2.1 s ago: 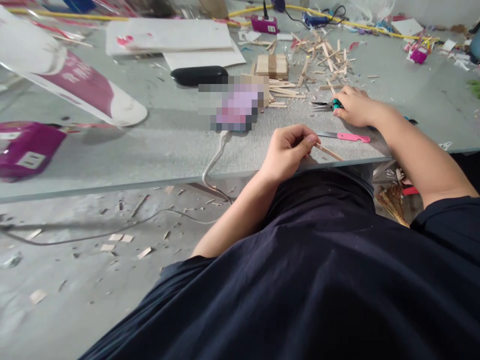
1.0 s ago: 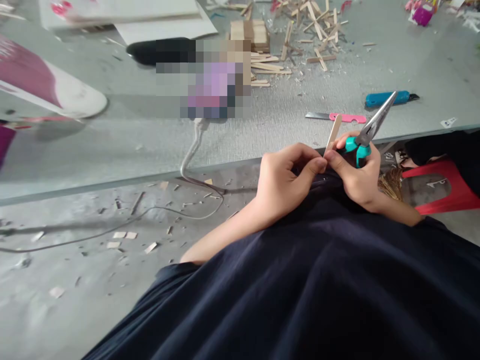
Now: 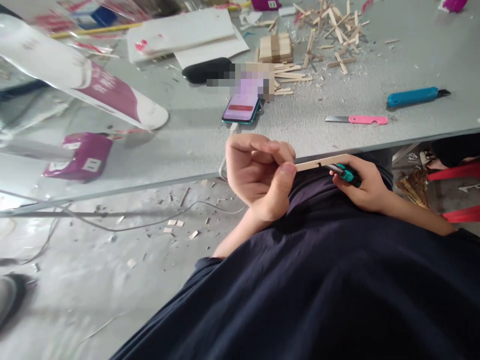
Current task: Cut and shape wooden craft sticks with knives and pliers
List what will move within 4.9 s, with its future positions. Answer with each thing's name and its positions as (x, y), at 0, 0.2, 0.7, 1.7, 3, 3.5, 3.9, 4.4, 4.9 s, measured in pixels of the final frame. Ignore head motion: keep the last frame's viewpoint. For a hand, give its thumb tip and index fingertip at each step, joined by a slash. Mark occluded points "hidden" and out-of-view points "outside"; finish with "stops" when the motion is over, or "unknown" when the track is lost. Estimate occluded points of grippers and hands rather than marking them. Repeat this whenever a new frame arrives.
teal-handled needle-nose pliers: (342, 172) (341, 173) (342, 174) (344, 172) (345, 173) (346, 173) (350, 175) (346, 173) (351, 163)
notched wooden craft stick: (319, 163) (319, 165) (319, 166) (319, 162) (314, 165) (314, 164) (317, 169) (321, 160) (317, 146)
left hand: (295, 165)/(271, 155) (291, 166)/(277, 156) (294, 171)/(277, 157) (306, 166)/(297, 163) (312, 159)/(300, 172) (314, 157)/(300, 170) (318, 158)/(307, 175) (321, 155)/(318, 163) (320, 157)/(312, 170)
right hand: (331, 180)/(331, 173) (332, 181)/(330, 174) (332, 183)/(330, 176) (334, 181)/(332, 174) (336, 179)/(334, 174) (334, 180)/(338, 175) (335, 180)/(339, 177) (331, 186)/(340, 184) (337, 171)/(345, 170)

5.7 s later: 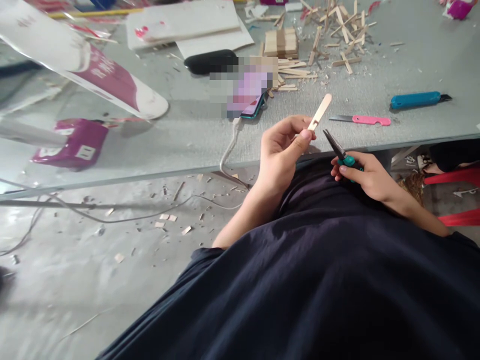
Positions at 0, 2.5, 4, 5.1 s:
teal-handled needle-nose pliers: (343, 158) (345, 181) (349, 172) (348, 168)
notched wooden craft stick: (316, 120) hidden (314, 159) (329, 148)
right hand: (331, 172)/(333, 167) (332, 188)/(332, 185) (333, 178)/(337, 178) (336, 174)/(335, 171)

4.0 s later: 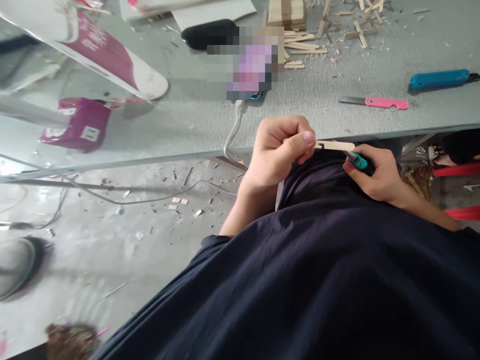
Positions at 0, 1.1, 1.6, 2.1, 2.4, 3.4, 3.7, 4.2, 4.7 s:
notched wooden craft stick: (323, 145) (339, 133) (335, 128) (336, 128) (336, 128) (335, 134) stops
left hand: (317, 131)/(297, 153) (333, 142)/(326, 158) (329, 137)/(324, 155) (331, 136)/(324, 154) (331, 136)/(323, 153) (330, 142)/(324, 158) stops

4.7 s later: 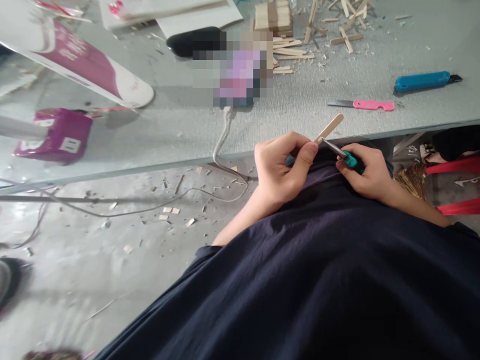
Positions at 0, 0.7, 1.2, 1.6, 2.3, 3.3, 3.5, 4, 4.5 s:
left hand: (316, 144)/(312, 160) (317, 143)/(314, 157) (319, 142)/(318, 156) (319, 143)/(317, 156) (319, 142)/(317, 155) (318, 141)/(317, 153) (318, 142)/(316, 153) (317, 143)/(322, 151) (319, 140)/(321, 149)

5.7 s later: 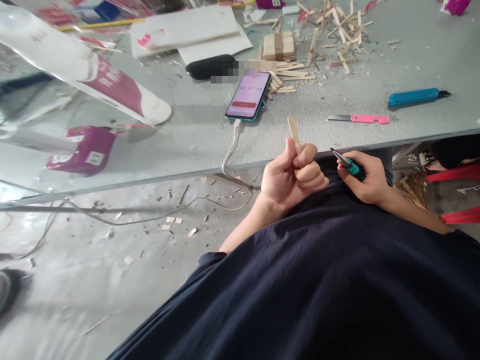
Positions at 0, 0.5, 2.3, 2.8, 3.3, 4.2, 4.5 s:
teal-handled needle-nose pliers: (349, 165) (356, 106) (350, 100) stops
notched wooden craft stick: (297, 140) (221, 28) (312, 38) (311, 35) (317, 41) (316, 41) (315, 35)
wooden craft stick: hidden hidden (328, 37) (327, 28) (330, 30) (337, 33) (337, 30)
right hand: (337, 171)/(337, 168) (347, 120)/(353, 112) (332, 40)/(330, 42) (333, 32)/(331, 35) unknown

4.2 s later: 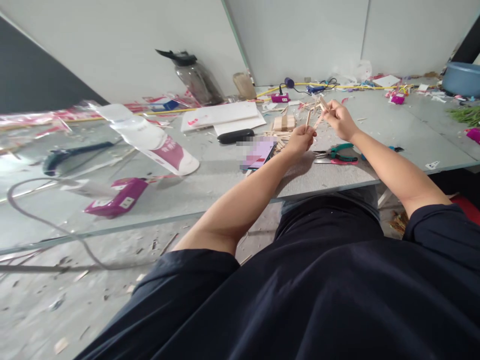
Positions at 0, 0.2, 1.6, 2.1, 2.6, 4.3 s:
wooden craft stick: (320, 118) (320, 116) hidden (321, 131) (320, 135) (312, 127)

